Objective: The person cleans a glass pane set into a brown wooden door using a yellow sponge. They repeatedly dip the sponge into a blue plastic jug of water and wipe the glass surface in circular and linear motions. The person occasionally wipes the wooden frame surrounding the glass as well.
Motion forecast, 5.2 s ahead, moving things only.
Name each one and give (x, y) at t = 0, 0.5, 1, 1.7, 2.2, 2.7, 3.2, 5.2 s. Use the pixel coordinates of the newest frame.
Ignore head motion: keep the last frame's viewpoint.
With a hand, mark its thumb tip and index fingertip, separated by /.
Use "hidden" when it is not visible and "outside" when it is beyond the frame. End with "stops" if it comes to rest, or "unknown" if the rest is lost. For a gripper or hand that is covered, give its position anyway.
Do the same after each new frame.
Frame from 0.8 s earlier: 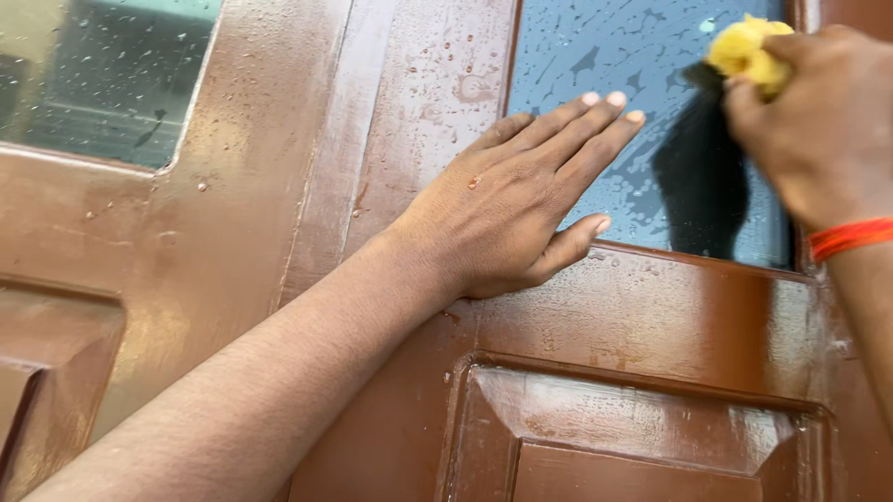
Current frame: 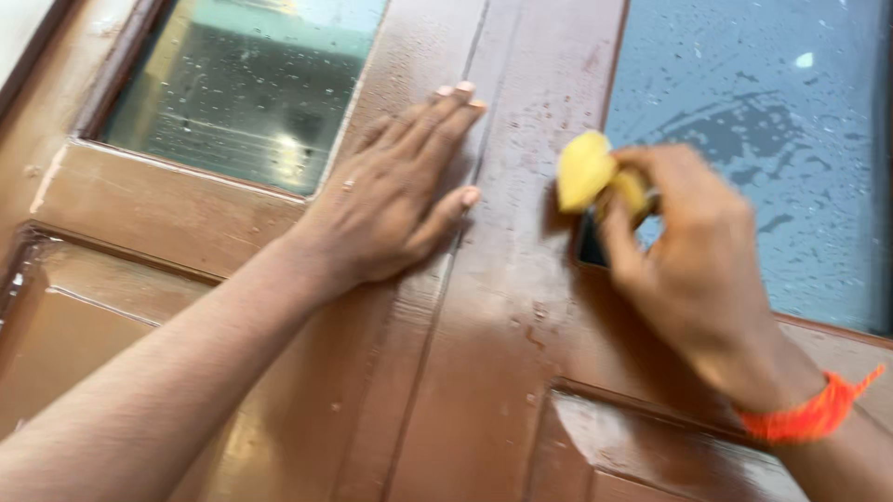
yellow sponge: (596, 176) (362, 39) (301, 12) outside (169, 88) (194, 97) (168, 74) hidden
left hand: (470, 186)/(465, 100) (182, 132)/(184, 69) (119, 102)/(126, 38) (72, 85)/(61, 2) (70, 84)/(75, 7) (102, 93)/(109, 20) (154, 62)/outside (148, 53)/outside
right hand: (609, 195)/(612, 162) (376, 50)/(360, 26) (314, 29)/(314, 19) outside (187, 87)/(175, 65) (215, 103)/(212, 93) (189, 90)/(188, 79) unknown

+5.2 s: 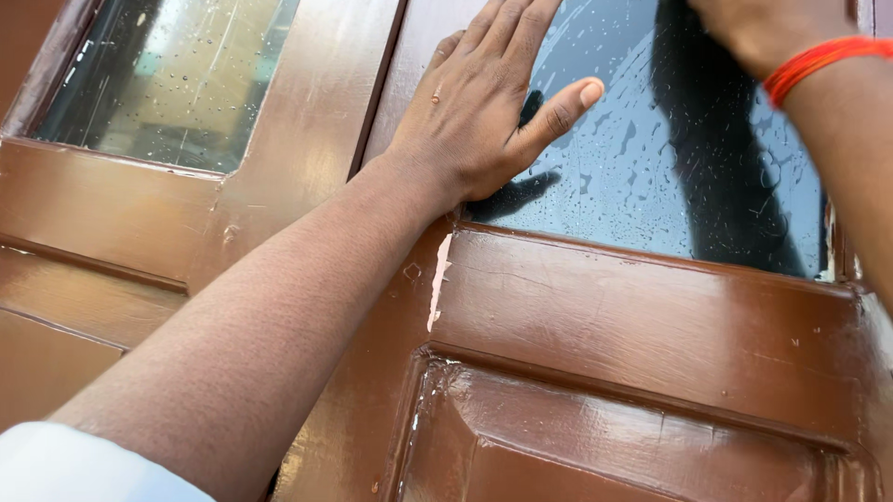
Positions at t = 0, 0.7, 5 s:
yellow sponge: hidden (610, 172) outside
left hand: (590, 99)/outside (573, 80)/outside outside

